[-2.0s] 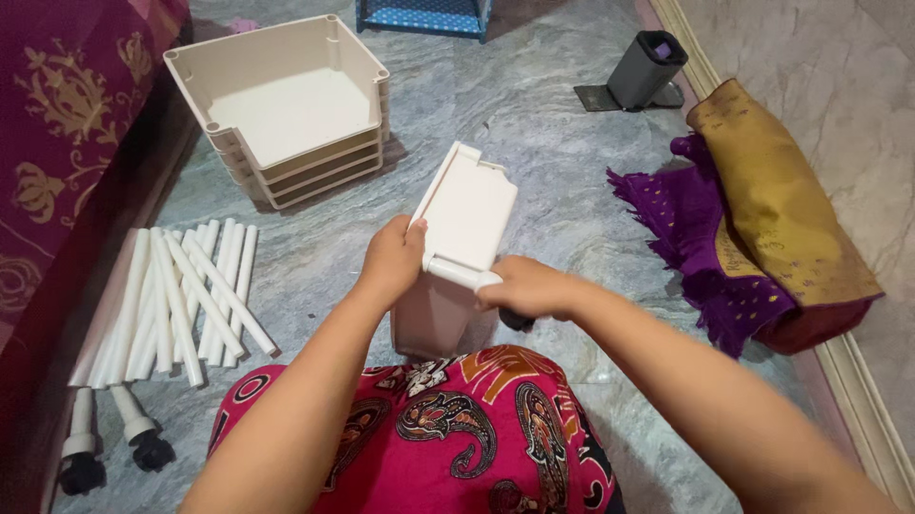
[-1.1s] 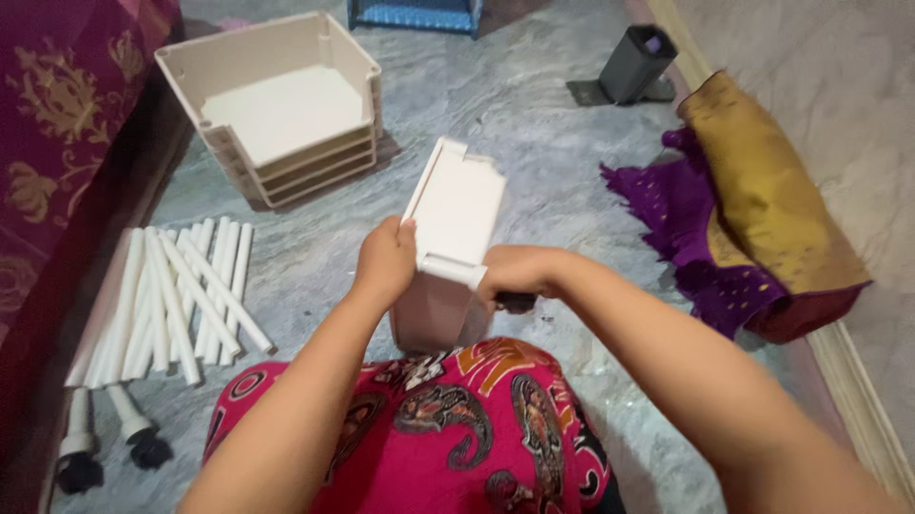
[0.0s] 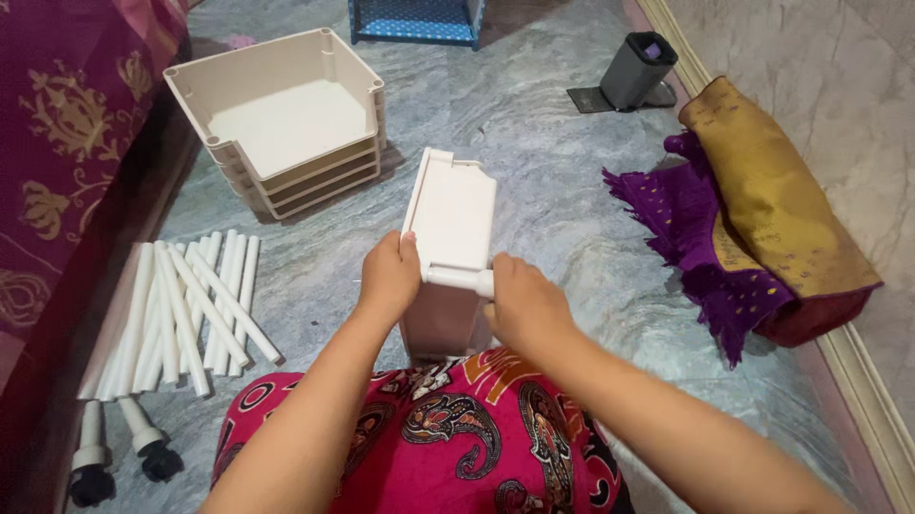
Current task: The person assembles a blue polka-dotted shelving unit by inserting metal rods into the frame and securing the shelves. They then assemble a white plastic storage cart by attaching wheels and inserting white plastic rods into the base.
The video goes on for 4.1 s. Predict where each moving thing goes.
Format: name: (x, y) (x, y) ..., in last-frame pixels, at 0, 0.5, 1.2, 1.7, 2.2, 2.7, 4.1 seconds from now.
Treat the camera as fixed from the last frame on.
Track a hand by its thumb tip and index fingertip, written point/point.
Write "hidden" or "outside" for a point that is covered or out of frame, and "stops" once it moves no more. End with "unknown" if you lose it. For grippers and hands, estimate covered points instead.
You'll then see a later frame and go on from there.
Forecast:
white plastic cart base tray: (448, 254) (453, 256) (452, 255) (453, 256) (457, 250) (454, 252) (475, 244)
black caster wheel with white stem: (488, 284) (489, 290) (487, 281) (505, 294) (492, 287) (497, 290) (516, 322)
left hand: (409, 233)/(408, 250) (412, 238)/(409, 253) (416, 236)/(412, 251) (416, 241)/(412, 258) (421, 238)/(416, 255) (417, 246)/(412, 262) (438, 252)/(452, 269)
right hand: (493, 307)/(499, 278) (498, 319)/(503, 313) (498, 288)/(507, 282) (500, 312)/(502, 313) (476, 305)/(506, 283) (476, 286)/(496, 293) (517, 350)/(516, 340)

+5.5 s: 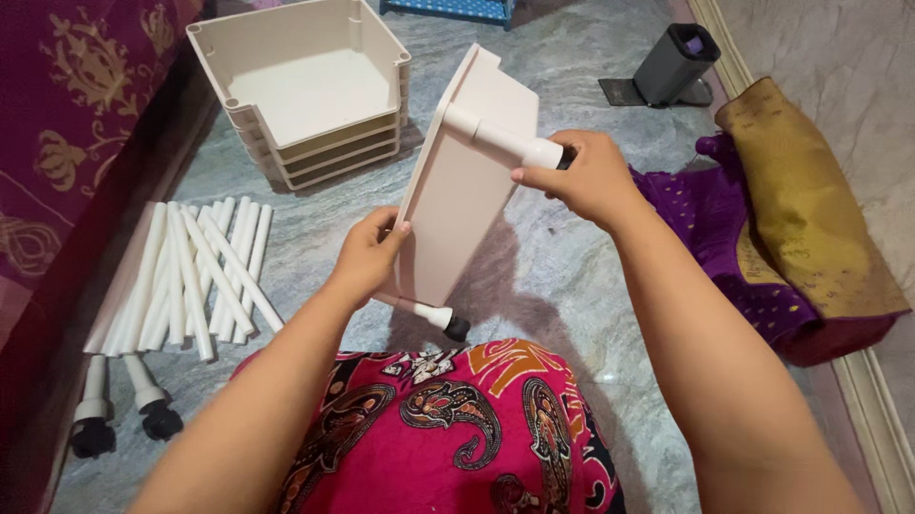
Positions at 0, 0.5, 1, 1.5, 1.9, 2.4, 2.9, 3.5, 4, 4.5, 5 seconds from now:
white plastic cart base tray: (460, 193) (450, 203) (439, 245) (441, 256) (437, 262) (420, 242) (443, 199) (433, 228) (427, 220) (427, 215) (432, 224)
black caster wheel with white stem: (538, 153) (535, 90) (498, 172) (498, 184) (489, 183) (451, 151) (461, 204) (474, 266) hidden hidden hidden
black caster wheel with white stem: (440, 317) (462, 340) (481, 324) (477, 329) (473, 334) (482, 293) (554, 161) (514, 157) (487, 136) (483, 135) (479, 134)
left hand: (407, 227)/(410, 221) (413, 191)/(420, 191) (422, 240)/(423, 219) (415, 256)/(425, 266) (408, 269)/(410, 284) (403, 231)/(412, 248) (377, 235)/(387, 228) (396, 222)/(408, 221) (387, 225)/(402, 224) (384, 222)/(396, 224) (349, 228)/(357, 218)
right hand: (518, 177)/(537, 169) (458, 357)/(476, 312) (463, 345)/(469, 325) (471, 341)/(488, 323) (469, 345)/(470, 326) (476, 312)/(475, 300) (533, 177)/(536, 181) (530, 175)/(543, 147) (441, 247)/(441, 222) (432, 254)/(433, 227) (395, 247)/(393, 218)

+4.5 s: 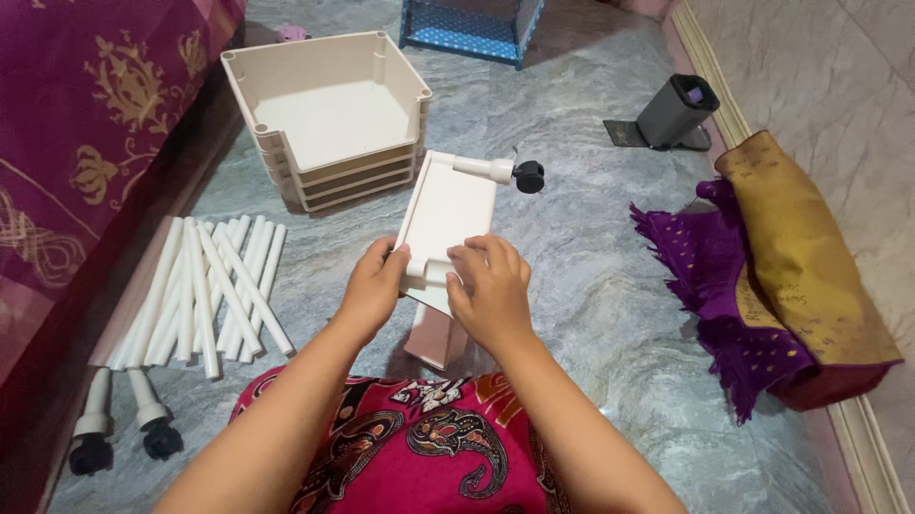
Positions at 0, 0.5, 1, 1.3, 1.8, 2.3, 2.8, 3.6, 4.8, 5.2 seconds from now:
black caster wheel with white stem: (152, 417) (152, 417) (152, 417) (152, 417) (152, 417) (152, 417) (153, 390) (323, 254) (499, 288) (500, 283)
left hand: (404, 248)/(414, 250) (371, 253)/(378, 243) (232, 293)/(245, 282) (139, 356)/(152, 343) (125, 408)/(127, 402) (148, 416)/(164, 409) (139, 407)/(156, 394) (280, 247)/(303, 245) (406, 242)/(417, 252) (409, 244)/(421, 260)
right hand: (450, 281)/(452, 255) (417, 273)/(417, 246) (264, 322)/(254, 294) (166, 373)/(147, 350) (129, 425)/(125, 394) (151, 427)/(145, 399) (143, 406)/(138, 390) (328, 260)/(328, 230) (504, 309)/(491, 276) (502, 304)/(491, 274)

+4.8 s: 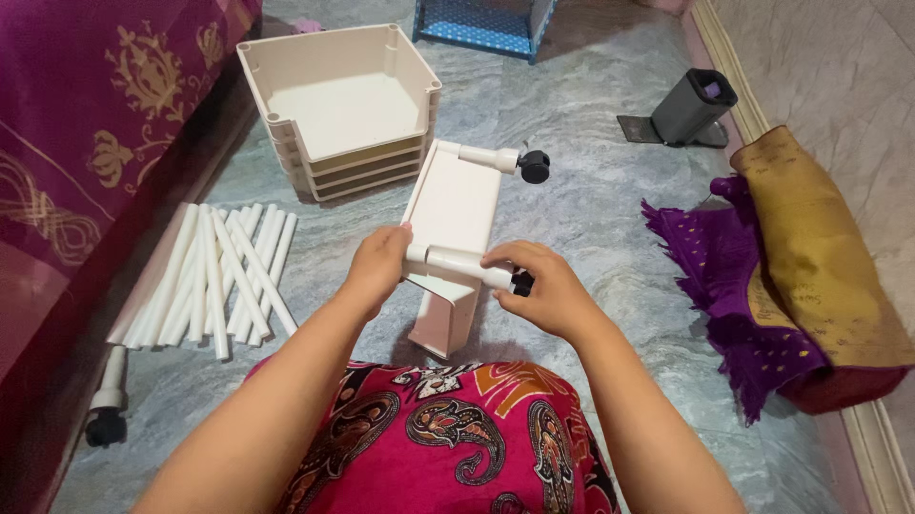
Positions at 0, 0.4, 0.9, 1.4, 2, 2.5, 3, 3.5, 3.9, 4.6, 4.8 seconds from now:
black caster wheel with white stem: (508, 160) (505, 162) (502, 160) (502, 161) (498, 161) (502, 167) (503, 165) (503, 167) (511, 174) stops
black caster wheel with white stem: (495, 276) (495, 270) (490, 267) (489, 270) (486, 270) (479, 280) (476, 278) (483, 282) (484, 289) stops
left hand: (406, 229)/(417, 240) (408, 231)/(420, 247) (405, 231)/(418, 244) (406, 235)/(416, 244) (405, 240)/(417, 242) (412, 246)/(421, 258) (409, 241)/(417, 251) (410, 244)/(416, 256) stops
right hand: (498, 296)/(486, 264) (497, 292)/(486, 261) (489, 290)/(490, 245) (486, 291)/(495, 256) (484, 292)/(491, 257) (490, 301)/(497, 269) (483, 301)/(497, 273) (472, 305)/(493, 266) (479, 311)/(500, 292) (499, 304)/(500, 289) (490, 298)/(499, 291)

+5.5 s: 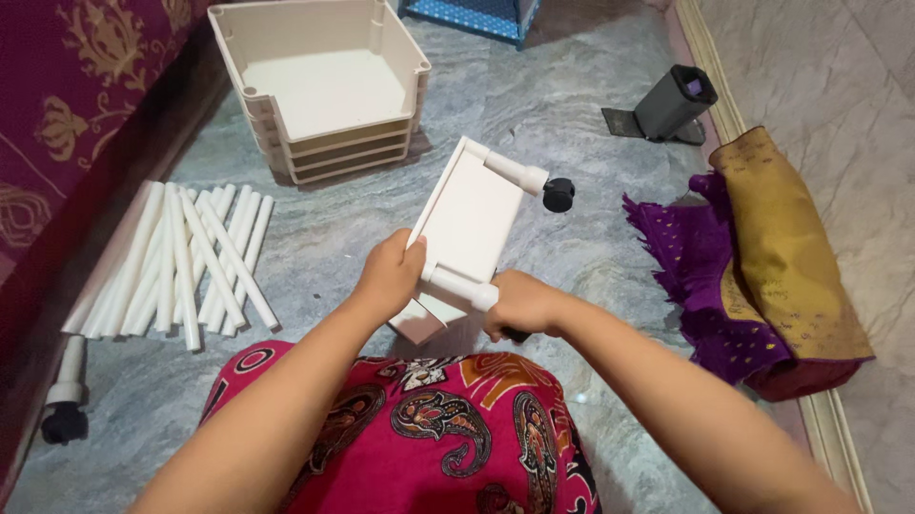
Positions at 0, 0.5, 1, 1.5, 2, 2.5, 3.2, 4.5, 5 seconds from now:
white plastic cart base tray: (460, 238) (462, 234) (472, 238) (471, 234) (472, 232) (463, 228) (461, 222) (445, 227) (445, 234)
black caster wheel with white stem: (535, 183) (529, 169) (540, 177) (544, 176) (543, 179) (533, 154) hidden (493, 203) (492, 210)
black caster wheel with white stem: (486, 298) (483, 282) (499, 299) (499, 302) (497, 303) (511, 270) (535, 169) (498, 150) (494, 156)
left hand: (422, 239)/(416, 254) (425, 232)/(422, 246) (438, 245)/(436, 257) (438, 250)/(433, 262) (434, 248)/(436, 253) (438, 220)/(439, 227) (440, 308)/(429, 282) (468, 241)/(456, 240) (467, 239)/(455, 240)
right hand: (492, 332)/(491, 325) (499, 284)/(505, 280) (504, 318)/(501, 305) (497, 335)/(495, 317) (478, 318)/(505, 295) (485, 282)/(500, 266) (545, 147)/(542, 179) (472, 243)/(474, 209) (469, 249)/(474, 216)

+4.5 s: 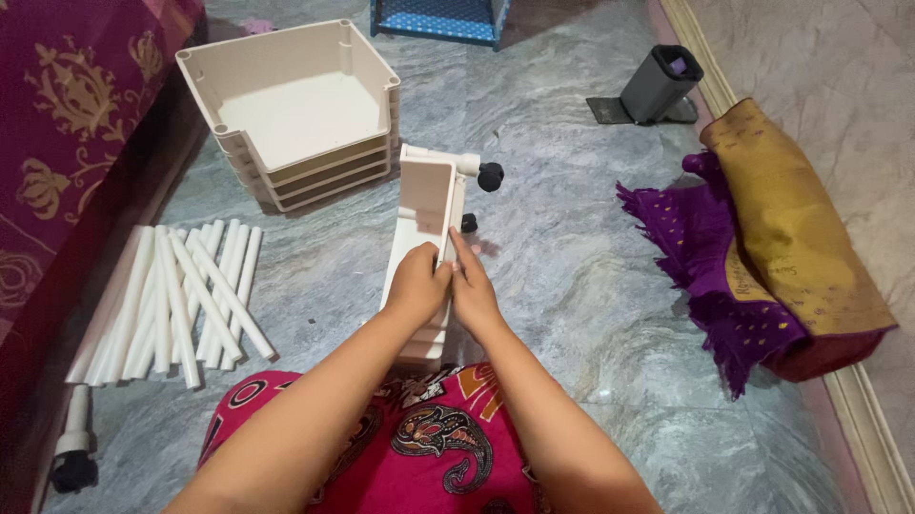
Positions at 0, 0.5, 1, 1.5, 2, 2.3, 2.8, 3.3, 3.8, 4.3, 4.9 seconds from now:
black caster wheel with white stem: (469, 223) (471, 229) (470, 233) hidden hidden hidden hidden hidden hidden (461, 243) (471, 241)
black caster wheel with white stem: (74, 443) (74, 443) (74, 443) (74, 443) (74, 443) (74, 443) (107, 432) (154, 355) (345, 306) (432, 336) (464, 360)
left hand: (447, 263)/(436, 263) (449, 260)/(437, 263) (425, 266)/(418, 256) (272, 302)/(267, 285) (119, 423)/(91, 402) (101, 451)/(58, 437) (126, 437)/(114, 443) (174, 377)/(174, 357) (346, 339)/(342, 314) (383, 341)/(382, 316) (386, 304)/(397, 317)
right hand: (452, 265)/(451, 230) (452, 270)/(454, 236) (445, 265)/(453, 232) (281, 300)/(276, 260) (129, 421)/(111, 388) (111, 458)/(91, 422) (140, 443)/(140, 418) (187, 345)/(187, 345) (358, 307)/(348, 304) (434, 354)/(438, 329) (468, 380)/(469, 346)

